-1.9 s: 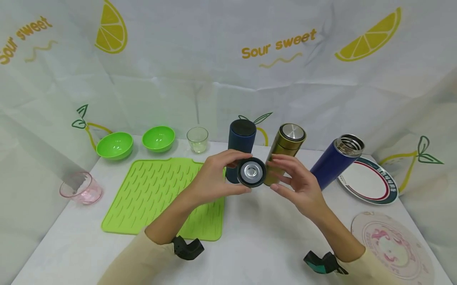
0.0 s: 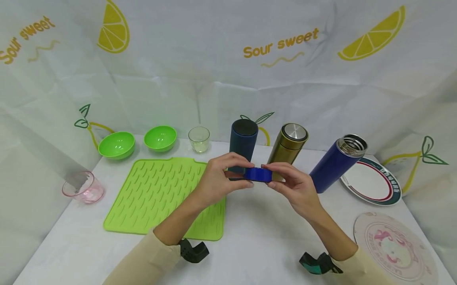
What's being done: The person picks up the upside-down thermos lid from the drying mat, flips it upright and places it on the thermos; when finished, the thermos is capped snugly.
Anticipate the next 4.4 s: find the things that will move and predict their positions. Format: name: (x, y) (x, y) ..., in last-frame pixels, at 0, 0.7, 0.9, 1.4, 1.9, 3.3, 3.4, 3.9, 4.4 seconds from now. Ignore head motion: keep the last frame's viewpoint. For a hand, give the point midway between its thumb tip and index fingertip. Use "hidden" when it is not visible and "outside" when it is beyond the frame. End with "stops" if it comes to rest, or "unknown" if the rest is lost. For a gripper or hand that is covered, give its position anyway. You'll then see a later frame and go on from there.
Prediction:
blue thermos lid with black top: (258, 174) (258, 174) (260, 174) (258, 177) (249, 177) (248, 177) (249, 176) (265, 172) (274, 174)
glossy royal blue thermos body: (337, 163) (337, 163) (337, 163) (337, 163) (337, 163) (331, 170) (327, 172) (301, 187) (295, 196)
left hand: (259, 175) (259, 177) (262, 179) (265, 185) (255, 186) (253, 185) (255, 184) (269, 181) (278, 181)
right hand: (274, 176) (274, 179) (275, 181) (275, 183) (355, 151) (341, 170) (337, 172) (309, 186) (297, 192)

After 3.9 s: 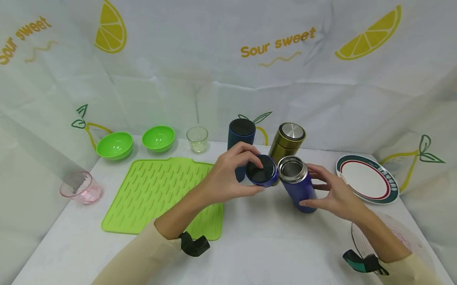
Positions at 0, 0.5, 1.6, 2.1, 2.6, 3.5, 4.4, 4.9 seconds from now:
blue thermos lid with black top: (263, 171) (272, 174) (269, 180) (268, 180) (271, 178) (266, 180) stops
glossy royal blue thermos body: (299, 186) (293, 195) (291, 197) stops
left hand: (267, 181) (276, 181) (281, 182) (283, 183) (280, 182) (280, 183) (280, 183) (277, 191)
right hand: (307, 185) (295, 191) (294, 193) stops

